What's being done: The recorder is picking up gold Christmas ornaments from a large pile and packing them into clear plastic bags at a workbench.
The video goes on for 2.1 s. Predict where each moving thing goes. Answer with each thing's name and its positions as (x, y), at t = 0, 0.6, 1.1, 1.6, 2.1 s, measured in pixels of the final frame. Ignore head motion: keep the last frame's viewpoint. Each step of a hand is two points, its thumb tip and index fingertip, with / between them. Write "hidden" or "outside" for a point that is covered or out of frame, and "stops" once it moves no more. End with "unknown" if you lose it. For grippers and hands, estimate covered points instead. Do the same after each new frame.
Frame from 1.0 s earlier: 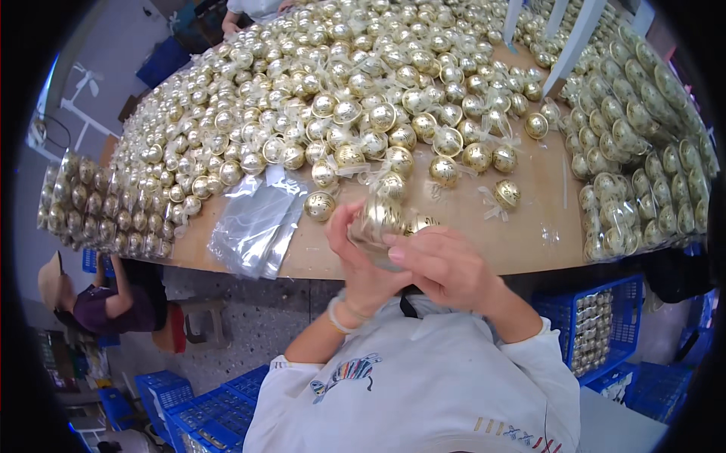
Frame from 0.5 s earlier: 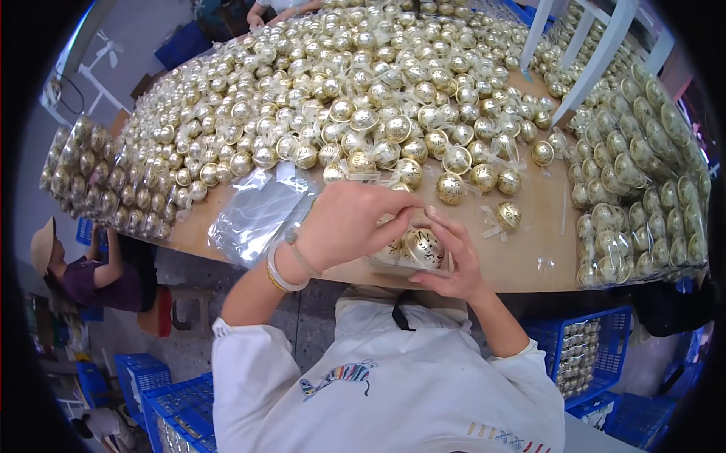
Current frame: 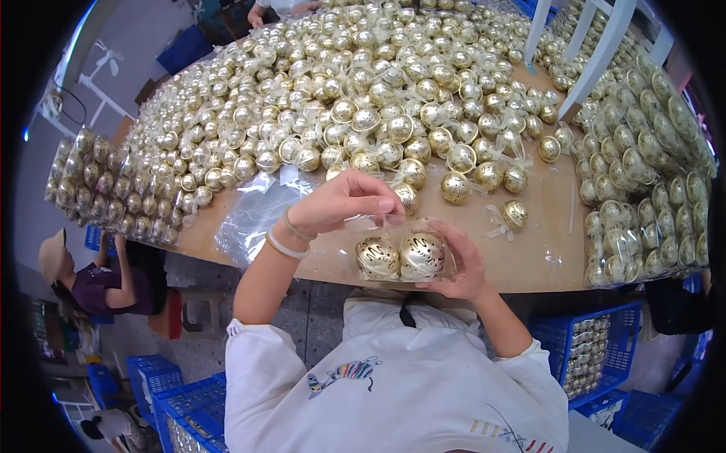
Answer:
left hand: (389, 214)/(398, 216) (362, 215)/(352, 193) (371, 281)/(364, 260) (400, 255)/(399, 249) (387, 251)/(382, 232)
right hand: (415, 288)/(438, 232) (420, 286)/(467, 251) (437, 275)/(436, 268) (421, 260)/(417, 243) (425, 269)/(420, 257)

